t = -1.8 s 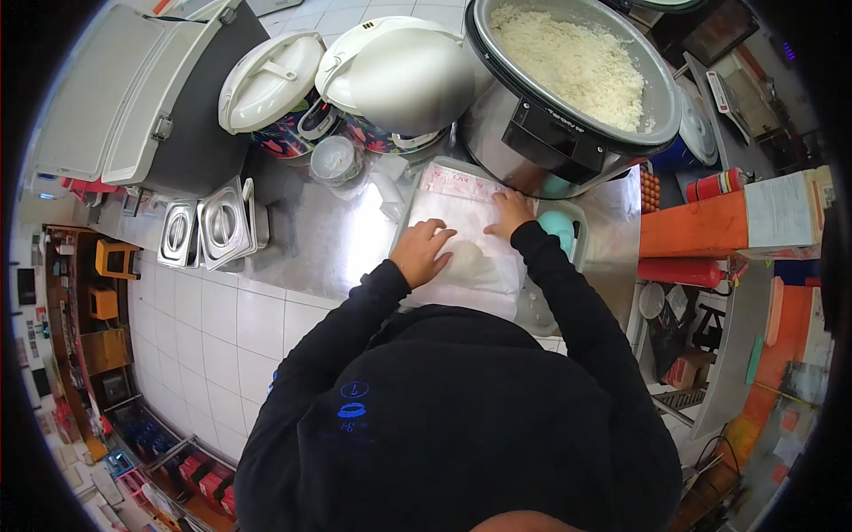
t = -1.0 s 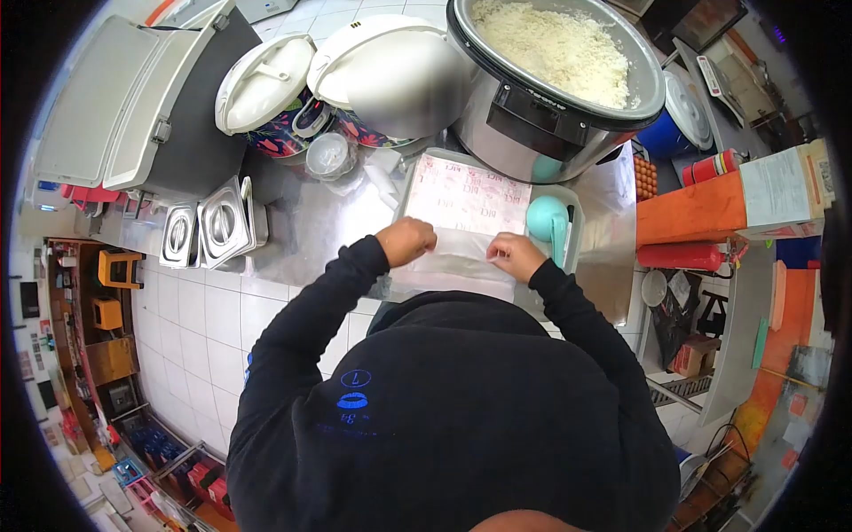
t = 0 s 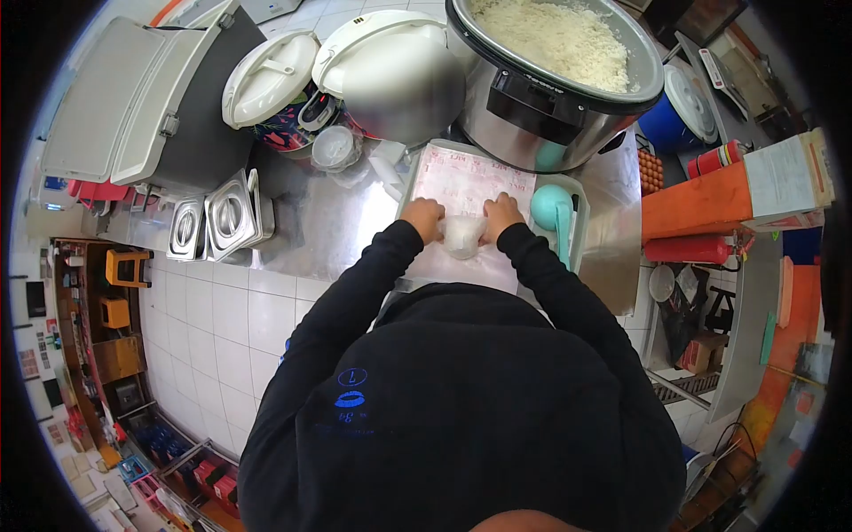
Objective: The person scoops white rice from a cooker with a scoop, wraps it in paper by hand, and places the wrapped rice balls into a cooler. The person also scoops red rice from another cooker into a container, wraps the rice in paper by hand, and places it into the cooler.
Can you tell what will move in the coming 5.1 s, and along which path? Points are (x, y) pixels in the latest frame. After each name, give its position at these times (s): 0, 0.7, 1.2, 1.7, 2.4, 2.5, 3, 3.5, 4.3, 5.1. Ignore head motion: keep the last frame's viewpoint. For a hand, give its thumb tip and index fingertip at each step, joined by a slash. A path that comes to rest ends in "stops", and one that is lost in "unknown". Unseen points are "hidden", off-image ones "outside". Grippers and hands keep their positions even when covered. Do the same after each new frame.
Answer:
paper-wrapped white rice ball: (461, 237) (464, 243) (393, 203) (193, 202) (193, 105) (193, 105) (213, 95) (137, 119) hidden hidden
pink printed paper sheet: (469, 193) (469, 193) (469, 193) (469, 193) (469, 193) (469, 193) (469, 193) (469, 193) (469, 193) (463, 222)
left hand: (440, 236)/(438, 217) (447, 243)/(466, 222) (387, 218)/(396, 214) (190, 204)/(168, 174) (120, 159)/(119, 151) (120, 159)/(121, 156) (123, 160)/(121, 158) (90, 179)/(84, 169) unknown
right hand: (481, 235)/(489, 213) (482, 240)/(485, 231) (388, 182)/(397, 181) (169, 203)/(185, 196) (173, 95)/(197, 73) (193, 94)/(216, 75) (218, 93)/(226, 92) (136, 108)/(134, 101) (479, 235)/(490, 217) (499, 255)/(491, 256)

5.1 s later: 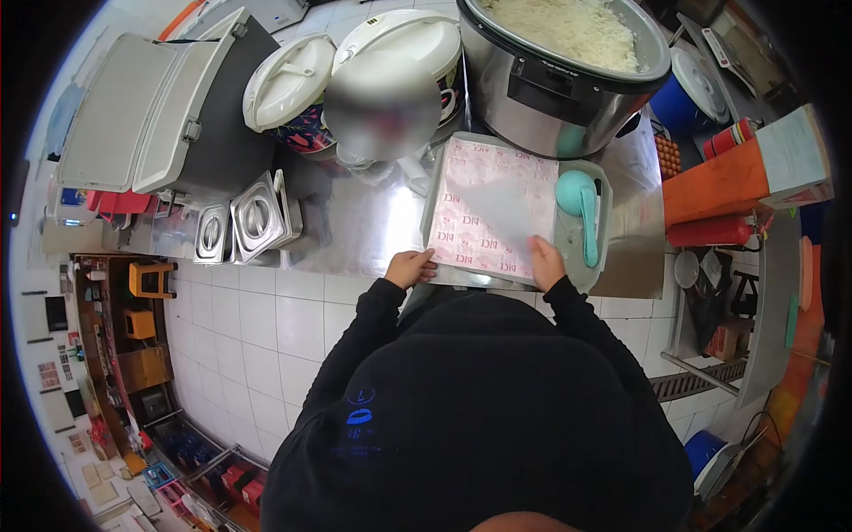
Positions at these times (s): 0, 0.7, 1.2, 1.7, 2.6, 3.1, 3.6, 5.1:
pink printed paper sheet: (490, 213) (491, 211) (464, 201) (373, 204) (494, 219) (483, 221) stops
white wrapping paper sheets: (506, 213) (541, 181) (532, 216) (495, 220) hidden hidden hidden hidden
left hand: (431, 250)/(432, 262) (441, 222)/(449, 219) (420, 220)/(418, 216) (286, 234)/(293, 221) (460, 254)/(446, 218) (493, 264)/(505, 236) (491, 258)/(506, 235) (179, 519)/outside
right hand: (529, 241)/(521, 243) (561, 227)/(554, 219) (503, 258)/(489, 244) (477, 262)/(467, 243) (561, 237)/(576, 228) outside unknown

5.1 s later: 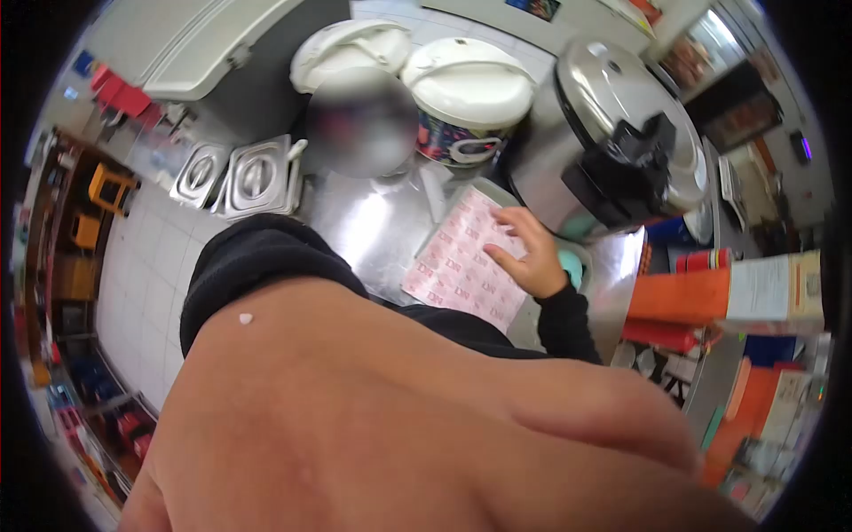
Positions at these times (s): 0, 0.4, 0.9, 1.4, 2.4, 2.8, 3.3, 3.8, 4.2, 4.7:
white rice paddle: hidden hidden (381, 45) (383, 148) (505, 194) (424, 142) (453, 145) (264, 200) (258, 194) (265, 176)
clear plastic container: (387, 153) (387, 153) (387, 153) (387, 153) (437, 229) (350, 150) (289, 167) (265, 148) (270, 142) (266, 148)
left hand: outside (164, 465)/(306, 446) (88, 325)/(158, 308) (89, 259)/(142, 246) (86, 248)/(131, 247) (286, 130)/(320, 155) (255, 135)/(296, 141) (226, 136)/(271, 124) (228, 135)/(273, 120) (235, 144)/(265, 137)
right hand: (488, 252)/(494, 215) (394, 143)/(396, 118) (365, 49)/(373, 37) (370, 162)/(385, 149) (461, 200)/(454, 200) (358, 140)/(362, 143) (394, 145)/(397, 154) (251, 159)/(263, 154) (254, 154)/(259, 148) (254, 156)/(258, 145)

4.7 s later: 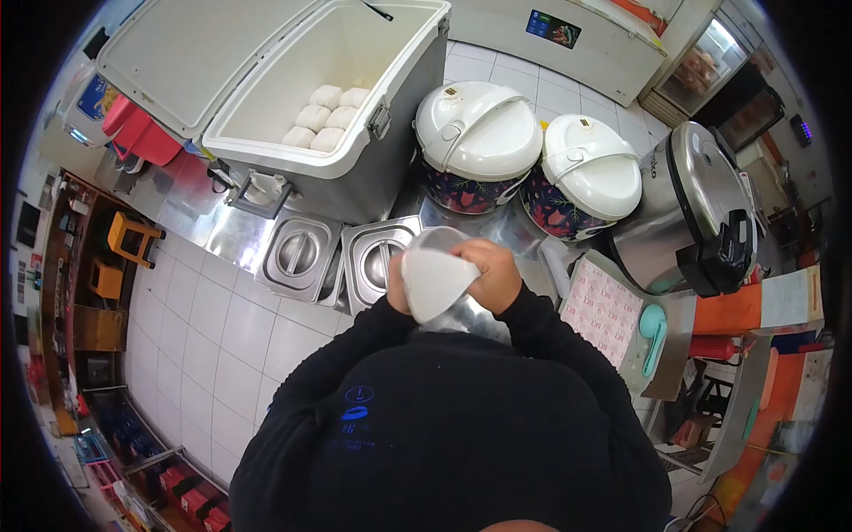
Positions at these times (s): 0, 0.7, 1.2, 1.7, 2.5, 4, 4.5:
white rice paddle: (437, 282) (572, 170) (650, 162) (757, 195) (681, 178) (425, 130) outside
clear plastic container: (437, 250) (369, 249) (343, 235) (411, 220) (395, 248) (337, 298) (335, 281)
white floral rice cooker lid: (478, 130) (478, 130) (478, 130) (478, 130) (478, 130) (476, 132) (531, 64)
left hand: (408, 250)/(440, 238) (355, 244)/(382, 223) (331, 240)/(359, 207) (400, 215)/(432, 194) (377, 242)/(409, 224) (318, 298)/(343, 276) (317, 279)/(342, 260)
right hand: (453, 272)/(454, 258) (573, 171)/(581, 166) (667, 182)/(675, 182) (746, 217)/(752, 223) (695, 200)/(701, 196) (450, 144)/(458, 122) (526, 7)/(538, 23)

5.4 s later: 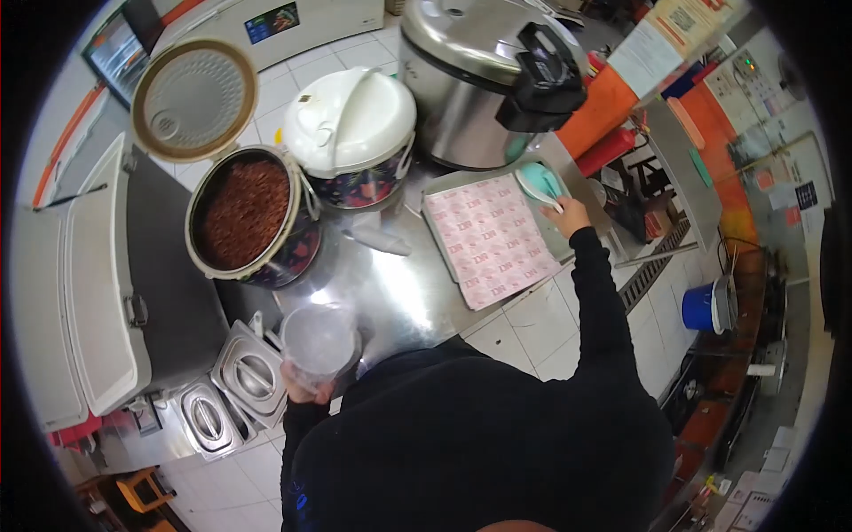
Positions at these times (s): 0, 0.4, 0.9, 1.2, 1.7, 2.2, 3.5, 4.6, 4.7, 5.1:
white rice paddle: (535, 190) (523, 209) (544, 189) (584, 178) (548, 186) (555, 193) (325, 224) (414, 164) (349, 175) (231, 183)
clear plastic container: (319, 342) (414, 281) (452, 253) (461, 253) (467, 256) (461, 277) (391, 327) (267, 348) (253, 354) (212, 362)
teal rice scoop: (542, 182) (542, 182) (533, 180) (574, 165) (572, 175) stops
left hand: (279, 349)/(304, 319) (386, 277)/(408, 262) (430, 248)/(441, 236) (448, 247)/(448, 237) (446, 253)/(453, 243) (437, 276)/(448, 262) (397, 338)/(368, 312) (241, 357)/(256, 327) (229, 359)/(242, 329) (193, 393)/(214, 332)
right hand: (542, 209)/(557, 210) (534, 227)/(542, 221) (554, 206)/(555, 198) (585, 195)/(586, 190) (560, 201)/(562, 195) (565, 214)/(566, 209) (321, 248)/(327, 241) (427, 184)/(437, 172) (367, 185)/(372, 167) (254, 180)/(256, 163)

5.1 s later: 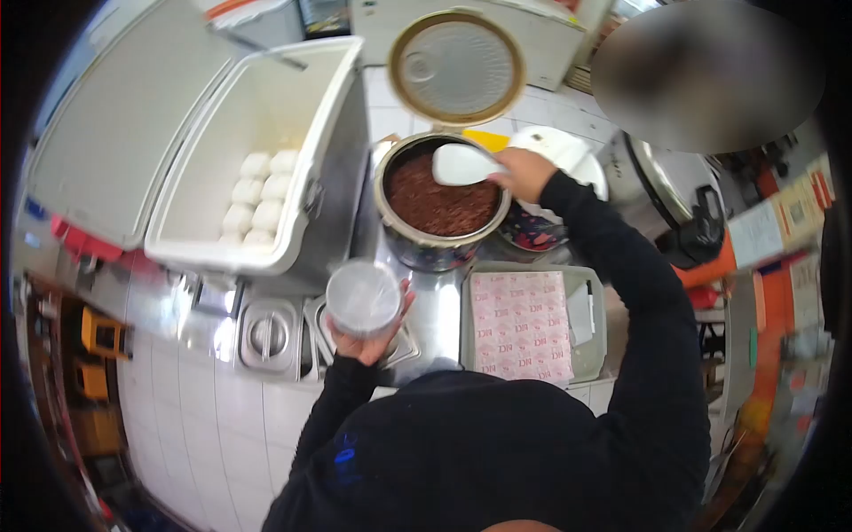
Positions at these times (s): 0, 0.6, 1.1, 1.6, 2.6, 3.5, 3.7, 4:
white rice paddle: (466, 165) (479, 152) (449, 170) (461, 175) (451, 178) (424, 203) stops
clear plastic container: (363, 299) (383, 285) (380, 239) (371, 230) (371, 230) (369, 220) stops
left hand: (325, 315)/(376, 273) (352, 293)/(376, 266) (353, 239)/(378, 223) (358, 233)/(363, 215) (356, 234)/(363, 217) (350, 220)/(369, 209) stops
right hand: (492, 178)/(496, 165) (500, 162)/(502, 161) (467, 183)/(471, 182) (471, 175)/(481, 169) (464, 170)/(471, 162) (436, 209)/(445, 208) (431, 207)/(435, 208) (434, 204)/(445, 213)

